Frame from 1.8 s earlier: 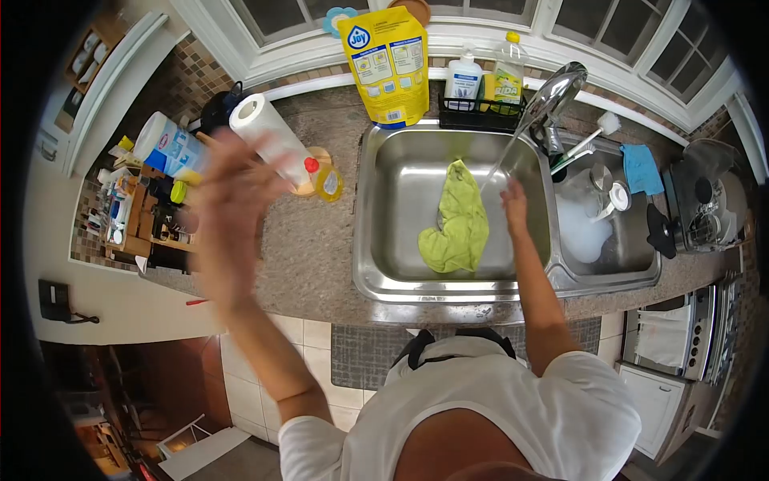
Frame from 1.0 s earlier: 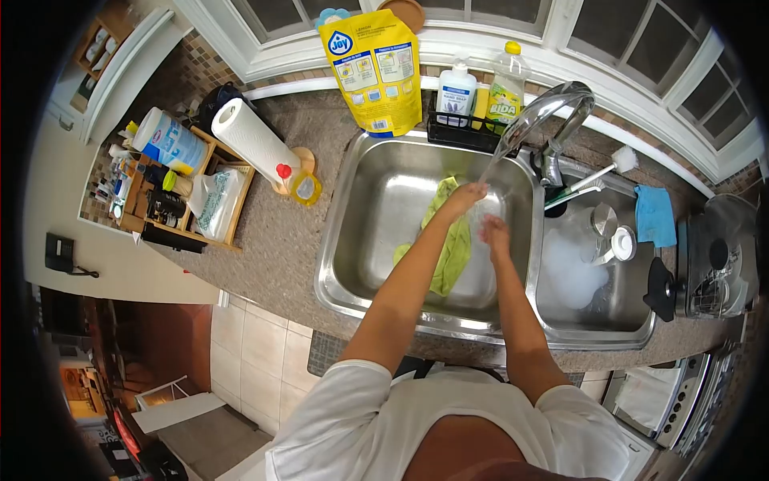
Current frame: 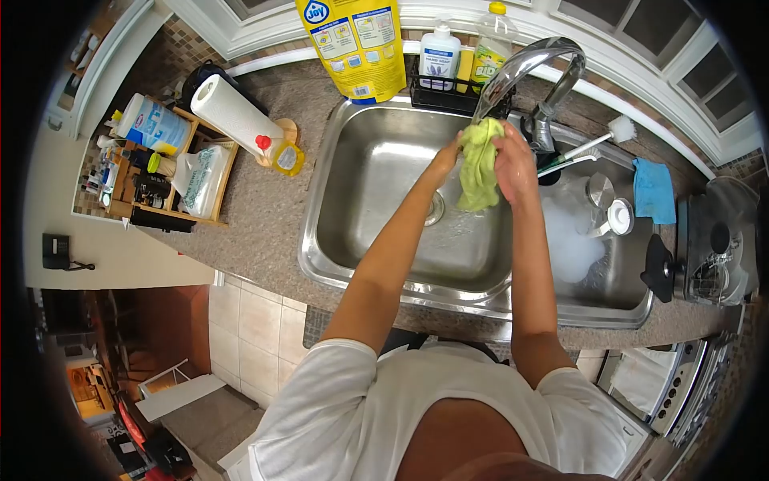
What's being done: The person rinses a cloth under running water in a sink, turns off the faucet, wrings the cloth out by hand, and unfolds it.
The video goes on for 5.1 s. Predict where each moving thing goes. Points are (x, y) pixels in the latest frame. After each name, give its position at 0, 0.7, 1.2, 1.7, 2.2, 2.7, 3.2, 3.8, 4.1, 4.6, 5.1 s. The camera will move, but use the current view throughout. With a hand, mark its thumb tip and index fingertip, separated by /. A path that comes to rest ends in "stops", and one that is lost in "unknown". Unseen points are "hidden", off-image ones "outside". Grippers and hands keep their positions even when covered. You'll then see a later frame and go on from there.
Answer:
lime green cloth: (479, 165) (482, 134) (459, 147) (461, 165) (469, 164) (461, 154) (486, 134) (469, 128) (456, 153) (457, 177) (450, 158)
left hand: (464, 135)/(468, 140) (492, 153)/(485, 128) (455, 130)/(451, 139) (457, 146)/(457, 147) (462, 123)/(474, 125) (430, 149)/(454, 150) (493, 143)/(482, 116) (458, 114)/(462, 126) (449, 130)/(466, 137) (488, 137)/(476, 134) (451, 107)/(455, 112)
right hand: (495, 140)/(488, 124) (505, 153)/(464, 145) (471, 130)/(468, 133) (471, 155)/(469, 155) (482, 151)/(479, 139) (480, 119)/(469, 115) (520, 151)/(478, 140) (481, 124)/(475, 122) (461, 135)/(468, 135) (486, 157)/(492, 140) (474, 158)/(476, 146)

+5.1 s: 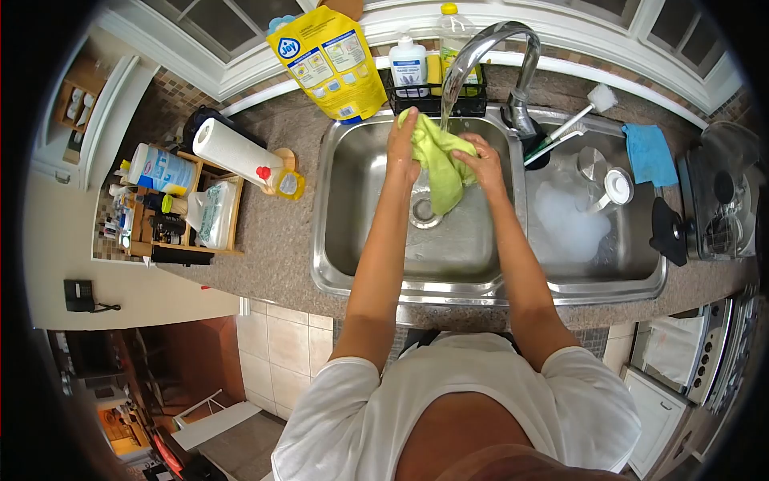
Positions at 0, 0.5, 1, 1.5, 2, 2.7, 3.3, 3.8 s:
lime green cloth: (440, 160) (454, 201) (436, 172) (411, 150) (412, 159) (432, 168) (436, 152) (432, 155)
left hand: (420, 112)/(426, 116) (447, 141)/(457, 146) (406, 137)/(404, 134) (370, 109)/(368, 102) (336, 130)/(340, 122) (421, 153)/(423, 152) (431, 117)/(436, 110) (413, 109)/(419, 101)
right hand: (454, 154)/(454, 144) (453, 129)/(457, 145) (464, 158)/(465, 151) (472, 153)/(474, 149) (455, 119)/(457, 121) (432, 129)/(429, 121) (458, 162)/(461, 162) (460, 173)/(462, 175)

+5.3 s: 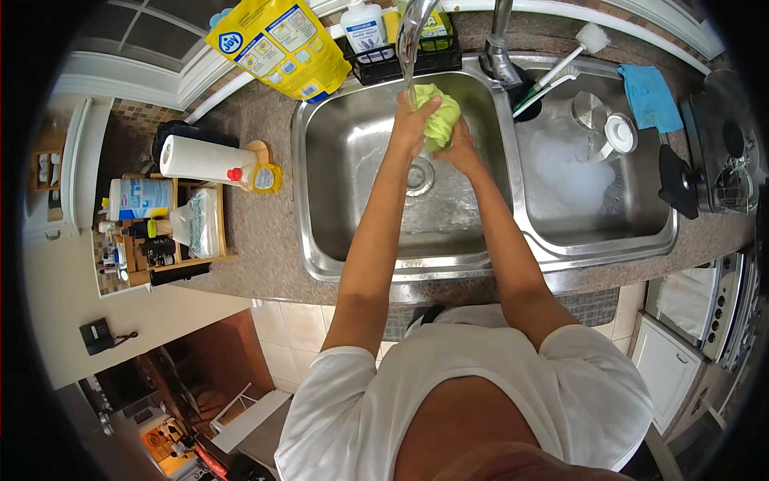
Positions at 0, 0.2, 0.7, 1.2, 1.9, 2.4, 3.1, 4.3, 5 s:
lime green cloth: (437, 117) (429, 121) (413, 121) (425, 102) (412, 129) (412, 146) (451, 161) (413, 149) (395, 156)
left hand: (434, 97)/(430, 91) (399, 99)/(407, 98) (384, 100)/(391, 94) (435, 101)/(424, 97) (396, 105)/(413, 103) (410, 125)/(415, 125) (430, 86)/(434, 94) (418, 124)/(421, 108) (401, 93)/(409, 93)
right hand: (436, 141)/(449, 111) (449, 125)/(448, 105) (434, 132)/(432, 104) (437, 85)/(421, 86) (405, 106)/(408, 95) (400, 104)/(401, 104) (435, 79)/(426, 80) (413, 91)/(413, 94) (397, 105)/(395, 89)

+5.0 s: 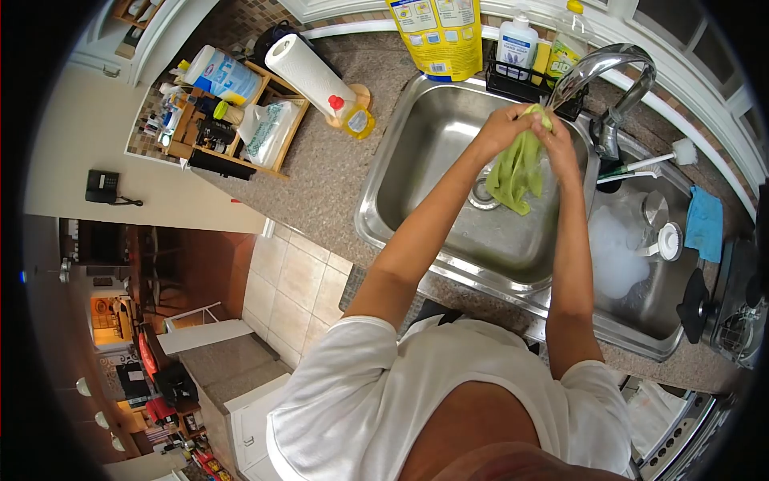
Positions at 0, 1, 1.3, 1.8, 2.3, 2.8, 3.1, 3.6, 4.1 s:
lime green cloth: (518, 165) (527, 163) (526, 164) (525, 151) (545, 156) (531, 158) (540, 157) (553, 135) (534, 155)
left hand: (538, 117)/(541, 121) (524, 121)/(534, 133) (526, 127)/(525, 129) (529, 122)/(528, 118) (521, 117)/(538, 125) (523, 118)/(527, 124) (529, 133)/(526, 121) (544, 120)/(553, 111) (509, 125)/(535, 136)
right hand: (529, 125)/(530, 111) (531, 119)/(534, 126) (543, 118)/(549, 118) (525, 164)/(530, 150) (526, 121)/(530, 129) (541, 136)/(547, 133) (541, 141)/(548, 132) (541, 163)/(559, 137) (534, 153)/(532, 129)

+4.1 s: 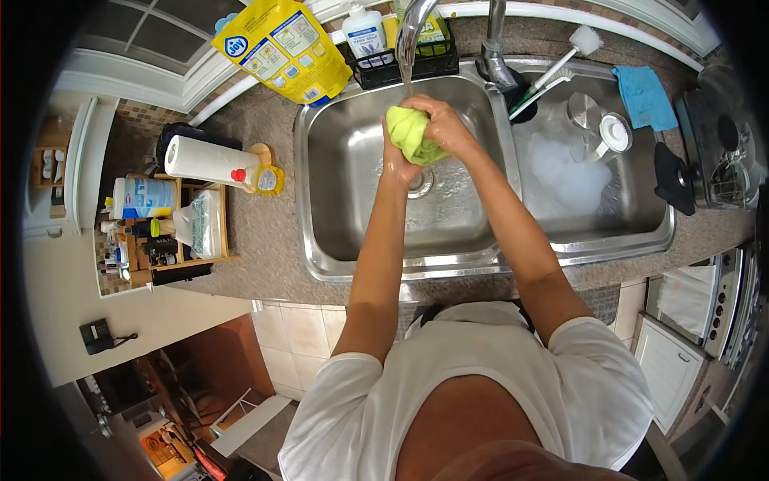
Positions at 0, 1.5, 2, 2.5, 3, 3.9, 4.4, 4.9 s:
lime green cloth: (412, 133) (403, 139) (370, 215) (375, 215) (374, 215) (371, 214) (372, 200) (446, 142)
round metal sink strainer: (419, 183) (419, 183) (414, 179) (430, 153) (422, 153) (410, 152) (412, 179) (412, 179)
left hand: (385, 115)/(417, 110) (383, 118)/(398, 121) (353, 191)/(362, 198) (356, 192)/(366, 201) (354, 192)/(365, 201) (352, 192)/(361, 200) (372, 186)/(369, 185) (439, 128)/(437, 116)
right hand: (418, 129)/(403, 108) (393, 129)/(397, 116) (421, 199)/(418, 192) (443, 147)/(439, 145) (436, 150)/(432, 148) (415, 171)/(414, 164) (410, 135)/(406, 134) (439, 99)/(436, 89)

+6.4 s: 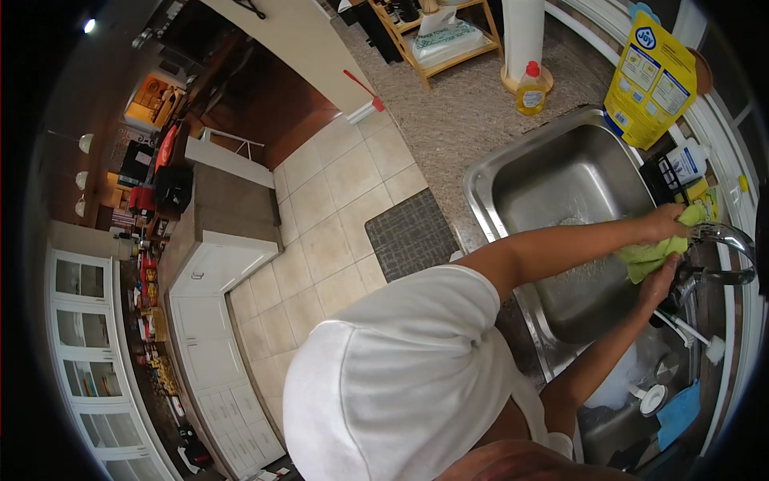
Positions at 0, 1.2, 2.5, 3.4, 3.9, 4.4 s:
lime green cloth: (661, 244) (640, 246) (646, 232) (628, 255) (638, 246) (648, 259)
left hand: (684, 236)/(687, 224) (658, 227)/(658, 232) (660, 214)/(665, 215) (653, 255)/(650, 255) (634, 222)/(628, 248) (663, 256)/(667, 241)
right hand: (675, 254)/(672, 243) (661, 226)/(659, 224) (661, 264)/(653, 242) (606, 262)/(642, 259) (651, 255)/(662, 244) (657, 276)/(643, 247)

